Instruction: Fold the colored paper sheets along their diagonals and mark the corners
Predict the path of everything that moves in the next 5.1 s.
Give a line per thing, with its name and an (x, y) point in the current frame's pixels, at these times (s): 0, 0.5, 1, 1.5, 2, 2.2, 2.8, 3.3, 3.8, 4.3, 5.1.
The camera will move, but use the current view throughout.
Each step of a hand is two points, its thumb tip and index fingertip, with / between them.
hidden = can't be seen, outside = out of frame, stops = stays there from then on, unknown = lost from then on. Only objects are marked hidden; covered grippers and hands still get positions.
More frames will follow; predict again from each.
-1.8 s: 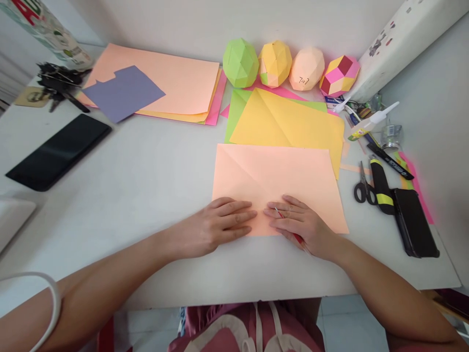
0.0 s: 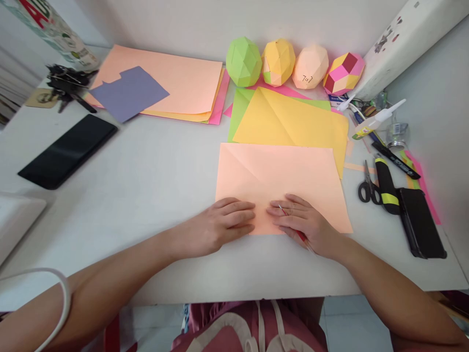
thin red pen: (296, 229) (297, 229) (298, 231) (357, 250) (356, 219) (330, 254) (316, 250) (315, 250) (315, 250) (315, 250) (334, 208)
small peach paper piece: (261, 220) (261, 220) (265, 221) (278, 220) stops
left hand: (241, 228)/(259, 230) (240, 227)/(255, 231) (251, 233)/(264, 234) (258, 235)/(274, 233) (263, 245)/(276, 234) (264, 246)/(277, 233) (264, 247)/(277, 234) (266, 248)/(277, 232) (265, 248)/(277, 233) (265, 247)/(276, 233) (262, 244)/(279, 235)
right hand: (283, 223)/(271, 223) (282, 224)/(271, 224) (283, 224)/(273, 227) (325, 223)/(296, 227) (344, 214)/(339, 214) (304, 243)/(307, 248) (295, 239)/(297, 245) (296, 239)/(297, 245) (296, 239)/(298, 246) (295, 240)/(297, 247) (313, 198)/(314, 201)

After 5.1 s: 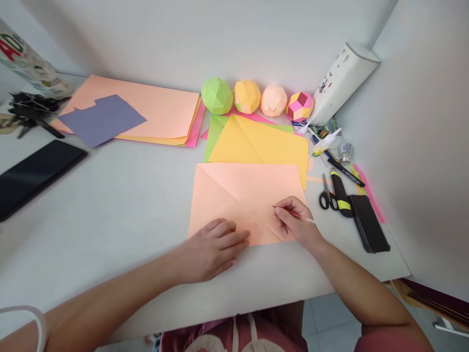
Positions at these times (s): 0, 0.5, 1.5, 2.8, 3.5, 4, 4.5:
thin red pen: (295, 215) (300, 205) (288, 219) (279, 231) (296, 226) stops
small peach paper piece: (248, 233) (239, 229) (265, 222) (257, 229) (271, 232) stops
left hand: (235, 257)/(250, 245) (227, 233)/(227, 221) (267, 225)/(262, 218) (252, 229)/(258, 215) (254, 238)/(265, 243) (257, 243)/(264, 248) (258, 242)/(263, 250)
right hand: (276, 208)/(280, 211) (287, 197)/(282, 203) (269, 227)/(267, 217) (264, 231)/(265, 229) (280, 229)/(286, 228) stops

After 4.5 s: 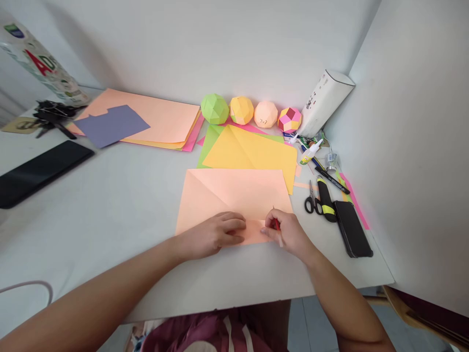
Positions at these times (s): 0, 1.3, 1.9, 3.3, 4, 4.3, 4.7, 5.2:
thin red pen: (278, 228) (277, 228) (277, 227) (278, 228) (278, 227) (279, 227) (282, 223) (316, 202)
small peach paper piece: (254, 231) (253, 231) (253, 231) (253, 231) (253, 232) (254, 232) (258, 225) (290, 190)
left hand: (240, 238)/(245, 248) (239, 239)/(244, 247) (239, 238)/(244, 246) (240, 239)/(242, 247) (241, 240)/(241, 248) (240, 240)/(242, 247) (235, 228)/(251, 224) (234, 228)/(247, 216)
right hand: (262, 229)/(269, 230) (263, 230)/(269, 230) (263, 229)/(269, 231) (263, 229)/(270, 230) (263, 229)/(270, 230) (263, 229)/(270, 230) (265, 222)/(272, 224) (299, 193)/(304, 197)

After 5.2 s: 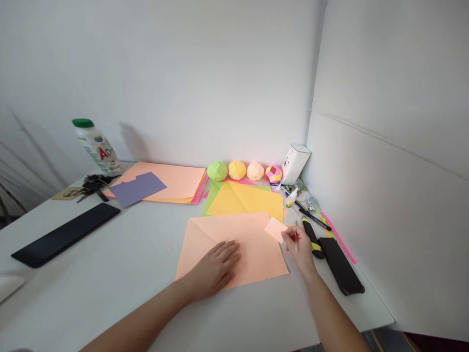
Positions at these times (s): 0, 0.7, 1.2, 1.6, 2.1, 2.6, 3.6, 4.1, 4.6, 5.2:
small peach paper piece: (276, 230) (290, 222) stops
left hand: (231, 271)/(242, 258) (231, 271)/(243, 258) (231, 272)/(243, 258) (231, 272)/(243, 258) (231, 272)/(243, 258) (231, 272)/(243, 258) (207, 209)/(201, 205) (218, 203)/(211, 200) unknown
right hand: (282, 231)/(288, 234) (294, 226)/(300, 221) (293, 229)/(303, 218) (292, 230)/(291, 224) (275, 236)/(275, 227) (268, 243)/(266, 231) (265, 240)/(260, 237) (266, 239)/(261, 236) (267, 241)/(262, 239) (268, 241)/(263, 241)

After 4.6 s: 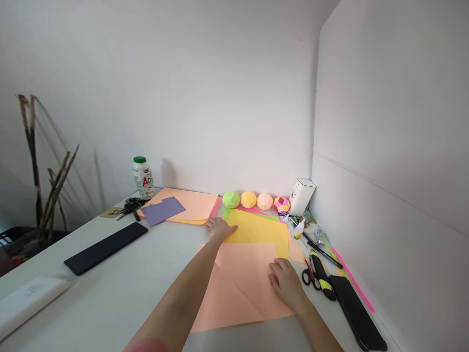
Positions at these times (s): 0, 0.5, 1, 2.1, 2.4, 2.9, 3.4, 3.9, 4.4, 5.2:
large creased peach paper sheet: (241, 282) (238, 284) (230, 300) (224, 287) (224, 287) (224, 287) (224, 287) (224, 287) (224, 287) (228, 325)
stack of yellow, green and pink sheets: (254, 227) (252, 227) (200, 214) (183, 229) (180, 230) (177, 228) stops
green faceted paper ball: (231, 199) (231, 199) (231, 199) (231, 199) (231, 199) (183, 184) (221, 188) (230, 195) stops
right hand: (273, 273)/(269, 271) (274, 274)/(269, 273) (273, 276)/(268, 276) (244, 242)/(242, 234) (197, 207)/(205, 189) (183, 197)/(186, 180) (219, 194)/(225, 182) (227, 201)/(230, 191) (229, 223)/(234, 207) outside/(245, 338)

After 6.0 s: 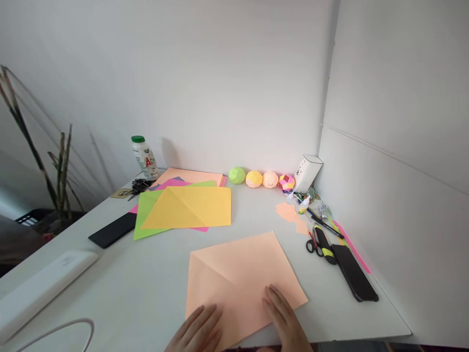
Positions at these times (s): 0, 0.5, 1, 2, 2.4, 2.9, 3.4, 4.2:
large creased peach paper sheet: (240, 285) (241, 285) (286, 266) (254, 261) (254, 257) (256, 258) stops
right hand: (259, 347)/(265, 296) (290, 290)/(296, 287) (350, 344)/(336, 335) (283, 325)/(272, 291) (259, 264)/(252, 258) (257, 262)/(244, 259) (250, 263)/(235, 256) (242, 262)/(226, 256)

